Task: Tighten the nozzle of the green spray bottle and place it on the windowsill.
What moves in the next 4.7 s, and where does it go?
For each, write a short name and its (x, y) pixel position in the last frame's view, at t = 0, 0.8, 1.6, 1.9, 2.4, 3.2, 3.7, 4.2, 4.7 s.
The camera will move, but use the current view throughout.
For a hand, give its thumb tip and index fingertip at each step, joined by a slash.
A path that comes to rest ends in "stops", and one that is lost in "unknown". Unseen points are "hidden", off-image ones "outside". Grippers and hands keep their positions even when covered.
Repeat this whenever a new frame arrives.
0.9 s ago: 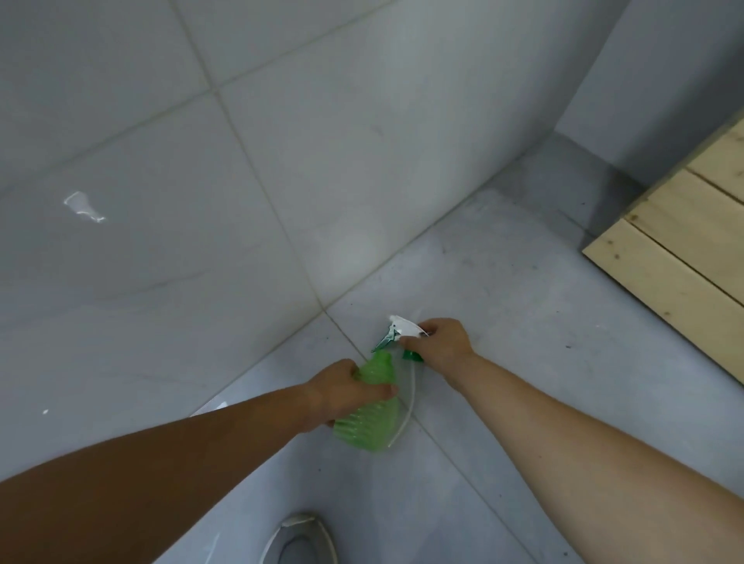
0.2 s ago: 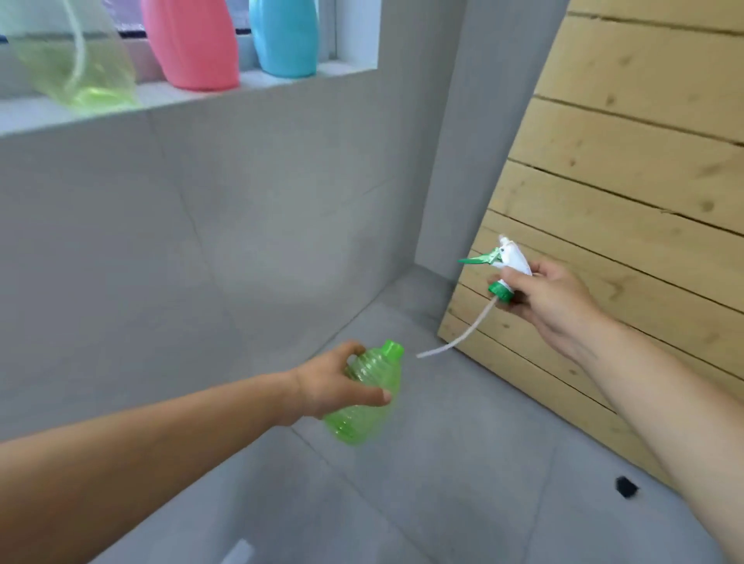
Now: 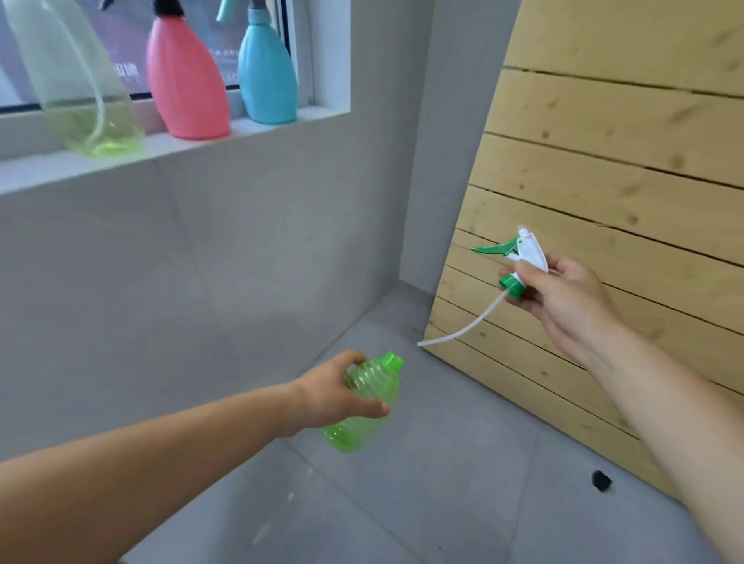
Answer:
green ribbed spray bottle: (364, 404) (434, 429) (421, 423) (424, 424) (422, 408) (426, 397) (422, 387) (377, 321) (33, 133)
white and green spray nozzle: (525, 254) (471, 323) (463, 322) (467, 321) (469, 310) (457, 287) (454, 289) (377, 206) outside
left hand: (388, 411)/(371, 365) (461, 431)/(442, 385) (455, 419)/(439, 383) (458, 419)/(443, 385) (451, 405)/(441, 370) (457, 384)/(454, 372) (462, 383)/(439, 363) (378, 294)/(383, 291) (4, 106)/(25, 106)
right hand: (517, 265)/(517, 258) (466, 339)/(465, 332) (439, 348)/(440, 338) (439, 345)/(440, 335) (450, 345)/(446, 328) (459, 323)/(437, 317) (447, 322)/(440, 323) (404, 315)/(395, 286) (20, 141)/(26, 52)

